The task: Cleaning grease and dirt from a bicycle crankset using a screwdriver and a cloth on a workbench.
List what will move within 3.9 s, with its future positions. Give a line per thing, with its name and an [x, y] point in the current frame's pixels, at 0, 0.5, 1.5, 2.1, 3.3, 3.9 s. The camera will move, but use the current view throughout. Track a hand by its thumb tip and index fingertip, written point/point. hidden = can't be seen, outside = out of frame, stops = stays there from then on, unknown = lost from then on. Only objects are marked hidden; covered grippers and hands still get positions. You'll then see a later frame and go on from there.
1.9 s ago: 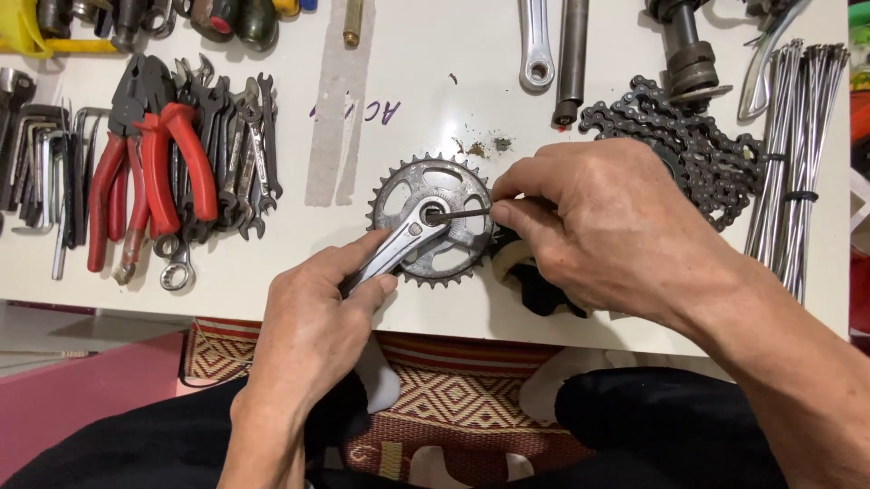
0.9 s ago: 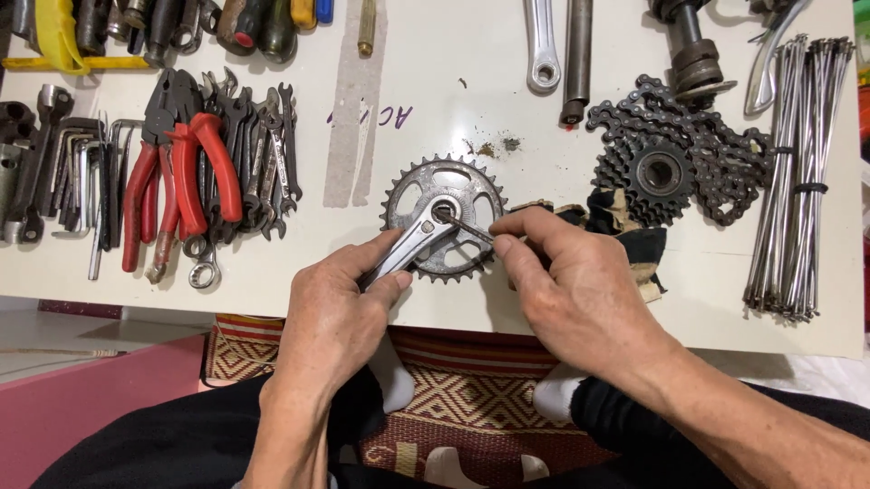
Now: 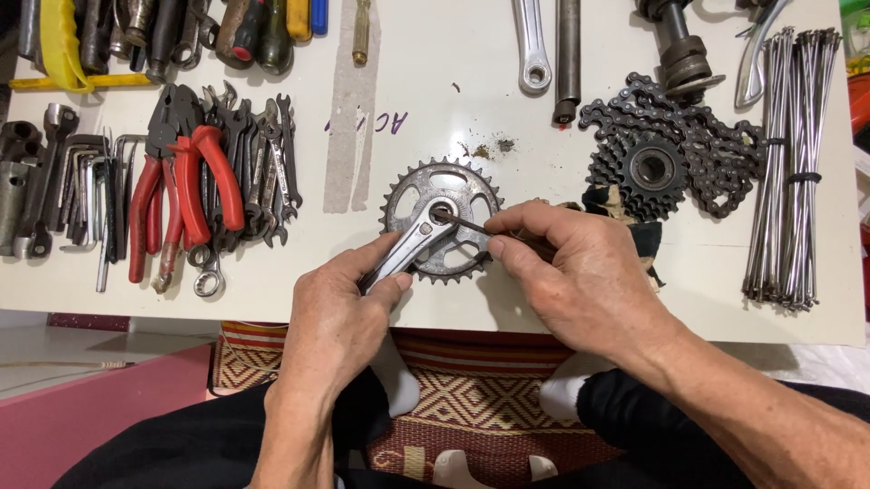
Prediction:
silver crank arm with chainring: [434, 224] [433, 225] [481, 172] [481, 170] [412, 158] [439, 162]
orange-handled screwdriver: [496, 235] [494, 240] [603, 109] [653, 45] [670, 27] [566, 137]
left hand: [403, 277]/[404, 234] [404, 278]/[401, 235] [450, 222]/[467, 239] [451, 219]/[479, 230] [424, 243]/[397, 205] [442, 248]/[417, 206]
right hand: [495, 243]/[484, 232] [492, 245]/[480, 241] [596, 166]/[592, 121] [582, 82]/[632, 35] [597, 66]/[631, 22] [475, 161]/[494, 110]

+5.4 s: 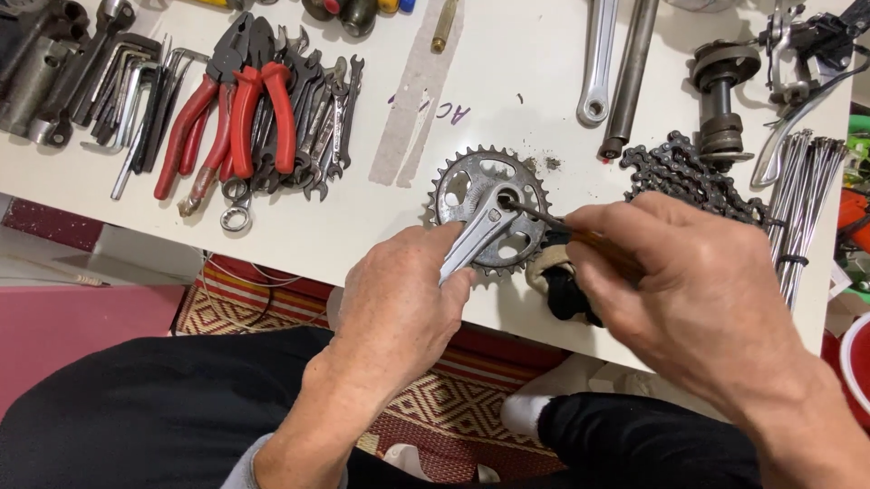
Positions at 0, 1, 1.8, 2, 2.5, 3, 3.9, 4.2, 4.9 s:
silver crank arm with chainring: [491, 216] [486, 225] [487, 223] [487, 221] [485, 221] [481, 219] [485, 216] [487, 212] [502, 181]
orange-handled screwdriver: [574, 231] [479, 243] [527, 245] [527, 234] [545, 229] [566, 220] [653, 214] [712, 197] [810, 152]
left hand: [472, 272]/[464, 248] [472, 274]/[464, 224] [469, 278]/[460, 224] [469, 276]/[460, 223] [465, 274]/[458, 222] [455, 269]/[449, 220] [455, 266]/[451, 222] [455, 261]/[454, 217] [473, 236]/[462, 199]
right hand: [577, 256]/[574, 224] [548, 253]/[551, 224] [544, 260]/[541, 235] [537, 246]/[537, 236] [539, 240]/[547, 230] [557, 240]/[557, 233] [545, 240]/[545, 227] [555, 231]/[551, 213] [684, 178]/[681, 133]

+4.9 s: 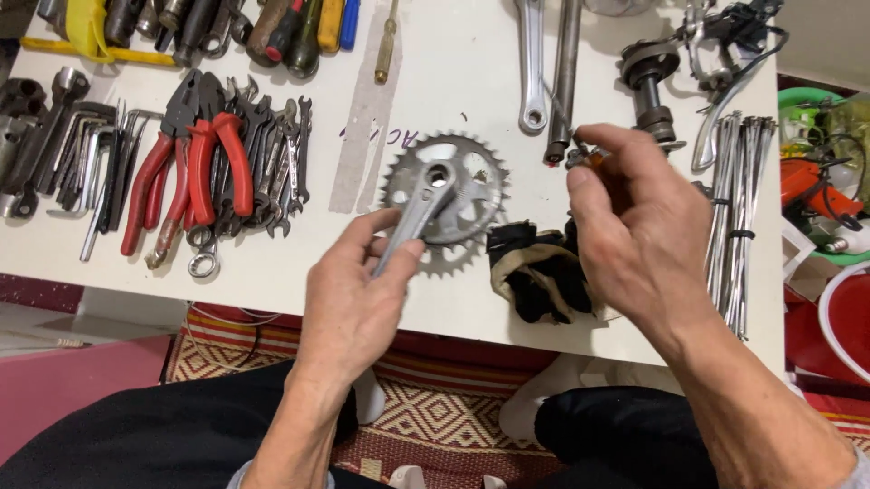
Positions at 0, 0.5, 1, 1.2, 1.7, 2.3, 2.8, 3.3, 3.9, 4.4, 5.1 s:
silver crank arm with chainring: [435, 193] [407, 133] [416, 119] [433, 124] [494, 141] [513, 155] [514, 153] [519, 164] [504, 138] [510, 156] [528, 157]
orange-handled screwdriver: [578, 145] [564, 183] [544, 209] stops
black and beige cloth: [541, 276] [541, 276] [523, 269] [530, 255] [537, 192] [556, 207] [577, 243] [560, 246] [605, 237] [548, 257] [550, 250]
left hand: [412, 247]/[404, 214] [365, 194]/[373, 182] [399, 168]/[409, 174] [436, 192]/[407, 180] [497, 233]/[478, 215] [508, 251]/[494, 229] [500, 250]/[481, 229] [498, 257]/[495, 239] [502, 243]/[493, 216] [501, 248]/[493, 233] [496, 253]/[491, 241]
right hand: [585, 171]/[582, 130] [556, 182]/[562, 184] [499, 302]/[513, 227] [544, 273]/[539, 252] [529, 177]/[541, 131] [547, 188]/[565, 157] [578, 178]/[580, 129] [586, 189]/[571, 170] [616, 156]/[631, 128] [559, 182]/[558, 161] [577, 177]/[579, 188]

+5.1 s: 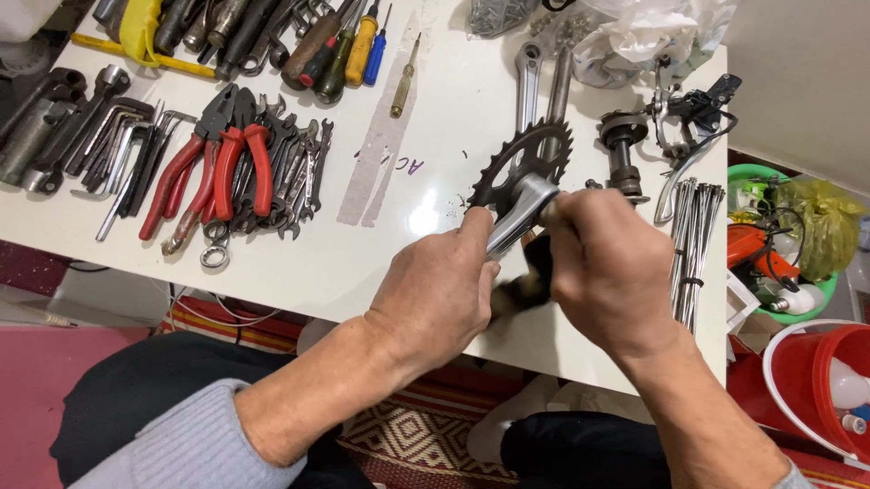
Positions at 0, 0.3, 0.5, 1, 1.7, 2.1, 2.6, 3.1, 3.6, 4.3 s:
silver crank arm with chainring: [522, 187] [516, 178] [485, 184] [496, 191] [503, 194] [507, 196] [502, 186] [497, 173] [513, 172] [473, 165]
black and beige cloth: [533, 269] [539, 261] [571, 258] [569, 262] [546, 255] [565, 254] [540, 250] [521, 268] [535, 257] [533, 284]
left hand: [488, 264]/[485, 253] [475, 248]/[474, 246] [477, 254]/[471, 239] [487, 259]/[479, 243] [491, 264]/[485, 243] [496, 265]/[490, 251] [481, 266]/[481, 247] [474, 253]/[472, 239] [470, 251]/[478, 237] [471, 240]/[460, 225]
right hand: [560, 208]/[561, 217] [549, 210]/[560, 208] [589, 214]/[601, 180] [586, 233]/[587, 210] [523, 246]/[538, 216] [565, 210]/[605, 198] [531, 225]/[528, 201] [545, 241]/[523, 193] [548, 216]/[543, 198] [573, 245]/[584, 230]

